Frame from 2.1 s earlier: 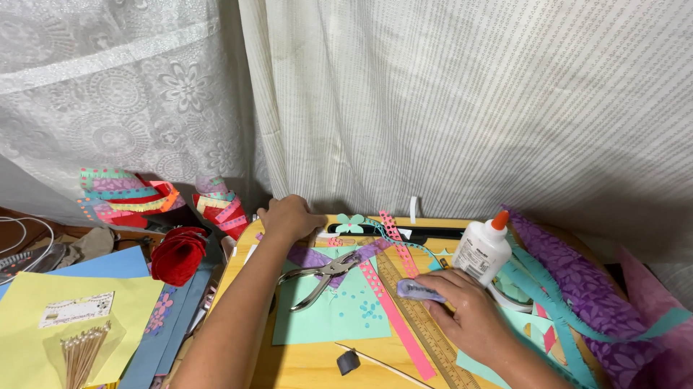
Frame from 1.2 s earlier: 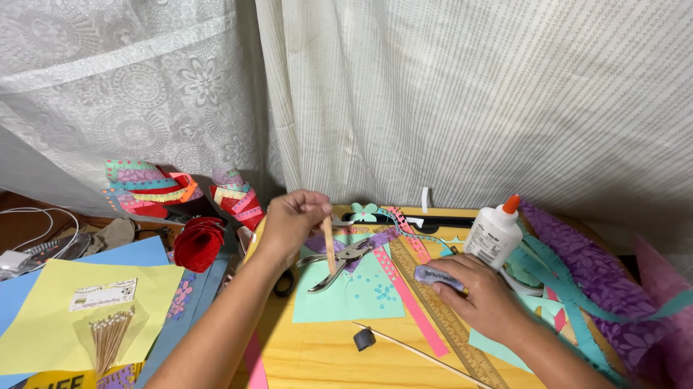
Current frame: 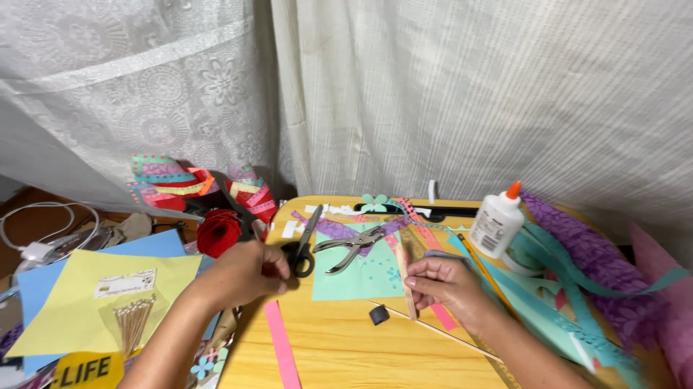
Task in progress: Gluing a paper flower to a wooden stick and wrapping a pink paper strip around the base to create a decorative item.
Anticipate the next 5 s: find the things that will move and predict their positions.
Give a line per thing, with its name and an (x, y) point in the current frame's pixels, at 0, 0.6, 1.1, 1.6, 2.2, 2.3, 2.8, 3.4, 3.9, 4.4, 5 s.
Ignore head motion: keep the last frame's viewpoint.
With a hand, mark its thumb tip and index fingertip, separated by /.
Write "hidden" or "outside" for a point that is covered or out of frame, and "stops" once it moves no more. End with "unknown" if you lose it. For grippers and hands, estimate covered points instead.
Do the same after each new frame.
wooden craft stick: (406, 281) (390, 298) (359, 320) (344, 305) (396, 270) (394, 267) (393, 267) (394, 272) (396, 274) (408, 257) (407, 248)
plain pink paper strip: (281, 346) (281, 346) (284, 356) (328, 345) (402, 313) (400, 308) (398, 302) (403, 307) (405, 309) (410, 296) (406, 279)
left hand: (283, 289)/(285, 284) (296, 315)/(289, 294) (277, 325)/(274, 310) (319, 284)/(321, 280) (387, 236)/(388, 239) (384, 235)/(387, 237) (382, 233)/(384, 236) (387, 243)/(386, 238) (389, 243)/(389, 239) (395, 303)/(415, 272) (403, 280)/(386, 284)
right hand: (408, 282)/(407, 277) (391, 300)/(391, 297) (358, 321)/(358, 318) (345, 308)/(345, 304) (396, 271)/(401, 262) (395, 269)/(398, 258) (392, 270)/(385, 259) (395, 273)/(391, 263) (395, 272)/(389, 264) (412, 256)/(410, 247) (408, 259)/(408, 251)

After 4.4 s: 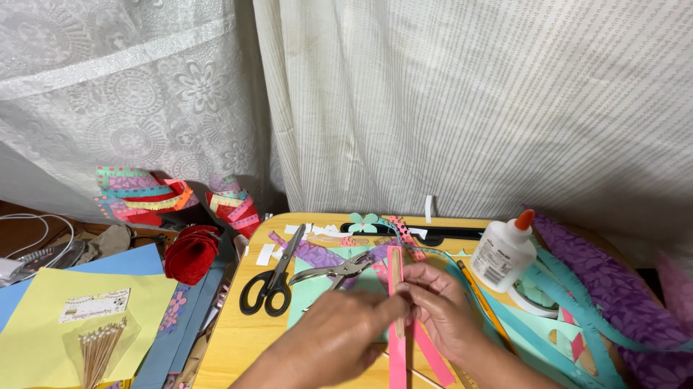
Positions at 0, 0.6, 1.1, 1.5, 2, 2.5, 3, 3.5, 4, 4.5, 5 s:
wooden craft stick: (397, 290) (396, 280) (395, 279) (394, 295) (386, 292) (389, 295) (390, 296) (393, 293) (394, 287) (382, 271) (377, 263)
plain pink paper strip: (397, 340) (392, 320) (391, 319) (385, 345) (391, 336) (399, 337) (400, 335) (390, 331) (396, 304) (407, 273) (399, 272)
left hand: (380, 348)/(403, 313) (389, 320)/(369, 327) (392, 313)/(376, 307) (396, 295)/(381, 293) (391, 309)/(382, 290) (396, 315)/(391, 298) (398, 317)/(394, 289) (392, 312)/(395, 303) (387, 302)/(395, 304) (372, 281)/(382, 277) (366, 270)/(372, 271)
right hand: (403, 286)/(401, 275) (397, 291)/(397, 282) (400, 294)/(397, 280) (398, 291)/(396, 285) (397, 291)/(394, 278) (400, 290)/(398, 278) (404, 288)/(398, 278) (407, 285)/(405, 280) (410, 284)/(400, 274) (435, 276)/(411, 243) (427, 265)/(416, 249)

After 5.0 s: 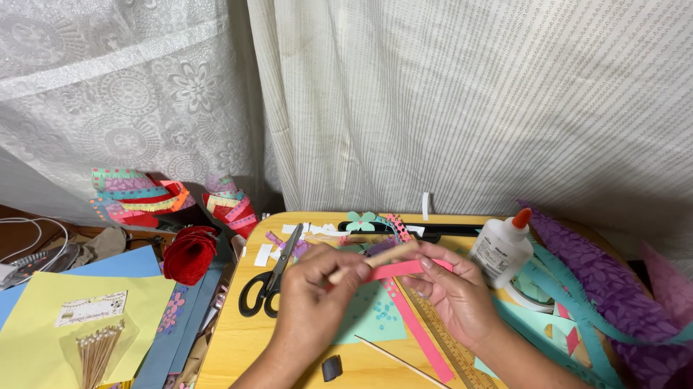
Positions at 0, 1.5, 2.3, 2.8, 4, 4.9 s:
wooden craft stick: (375, 260) (392, 284) (399, 289) (403, 324) (380, 301) (401, 310)
plain pink paper strip: (396, 269) (378, 271) (380, 284) (408, 330) (430, 353) (430, 353)
left hand: (365, 268)/(370, 269) (355, 257)/(323, 223) (372, 292)/(375, 289) (395, 300)/(395, 275) (365, 262)/(368, 260) (314, 235)/(333, 243)
right hand: (424, 262)/(413, 246) (413, 277)/(403, 250) (419, 273)/(409, 244) (398, 295)/(389, 260) (395, 299)/(380, 293) (399, 312)/(392, 297)

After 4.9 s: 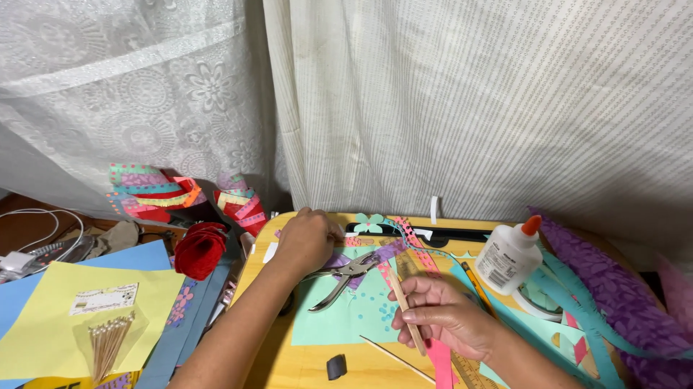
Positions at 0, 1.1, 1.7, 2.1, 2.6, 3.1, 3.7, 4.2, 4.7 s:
wooden craft stick: (407, 313) (408, 310) (417, 330) (434, 364) stops
wooden craft stick: hidden (351, 237) (339, 229) (356, 281) (338, 259) (331, 254) (384, 279) stops
mint green paper flower: (368, 223) (368, 223) (368, 223) (368, 223) (367, 219) (374, 208) (400, 244) (399, 248) (399, 249)
left hand: (322, 235)/(340, 244) (326, 228)/(338, 237) (333, 241)/(340, 237) (361, 301)/(367, 278) (343, 262)/(345, 265) (334, 259)/(335, 251) (388, 286)/(393, 281) (391, 291)/(399, 278) (391, 292)/(399, 279)
right hand: (405, 315)/(398, 300) (404, 315)/(386, 281) (401, 324)/(387, 316) (413, 321)/(408, 321) (380, 224)/(380, 213) (385, 209)/(384, 204) (405, 244)/(406, 239) (403, 251)/(404, 245) (402, 253)/(406, 247)

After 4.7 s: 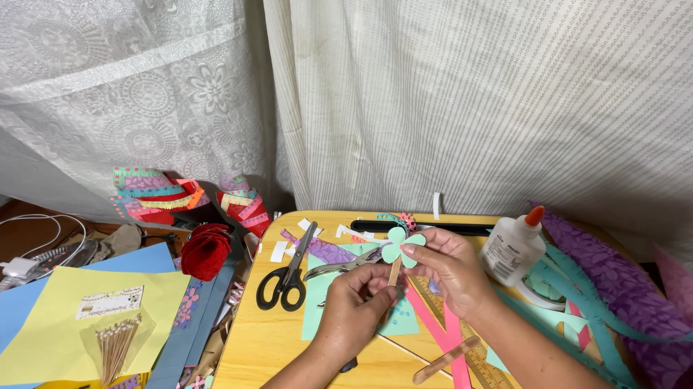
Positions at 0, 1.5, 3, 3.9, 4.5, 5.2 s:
wooden craft stick: (394, 276) (387, 302) hidden (397, 274) (392, 284) (395, 291)
mint green paper flower: (403, 246) (387, 267) (398, 292) (352, 238) (373, 254) (376, 256)
left hand: (396, 289)/(404, 276) (382, 274)/(376, 282) (379, 279)/(390, 277) (346, 252)/(345, 249) (368, 262)/(363, 262) (370, 263)/(363, 266)
right hand: (406, 250)/(409, 244) (390, 272)/(396, 283) (418, 254)/(402, 246) (397, 276)/(382, 261) (387, 279)/(370, 263) (395, 268)/(375, 285)

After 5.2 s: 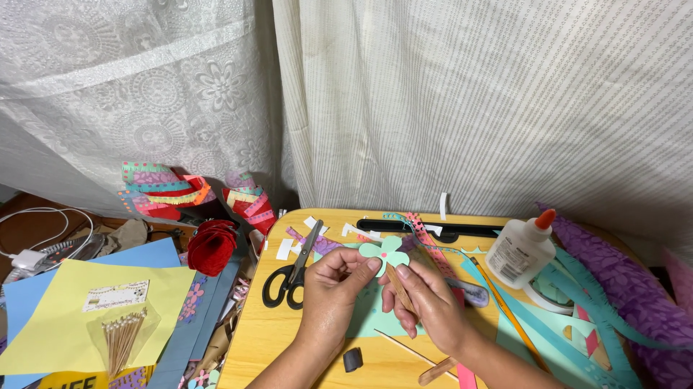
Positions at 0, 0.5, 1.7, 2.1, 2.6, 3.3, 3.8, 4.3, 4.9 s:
wooden craft stick: (402, 290) (403, 292) (387, 295) (388, 304) (388, 304) (405, 284) (412, 273) (398, 286) (400, 285)
mint green paper flower: (384, 255) (386, 257) (369, 253) (377, 262) (376, 261) (357, 242) (356, 241) (375, 252) (380, 254)
left hand: (378, 262)/(371, 264) (379, 263)/(373, 269) (368, 255)/(347, 274) (377, 263)/(360, 281) (376, 262)/(359, 279) (355, 248)/(344, 255) (355, 247)/(346, 257) (369, 257)/(360, 267) (375, 262)/(367, 271)
right hand: (402, 267)/(382, 283) (400, 268)/(384, 288) (387, 282)/(374, 287) (380, 292)/(380, 288) (381, 291)/(392, 296) (399, 272)/(387, 261) (412, 262)/(395, 263) (388, 281)/(385, 278) (389, 277)/(395, 252)

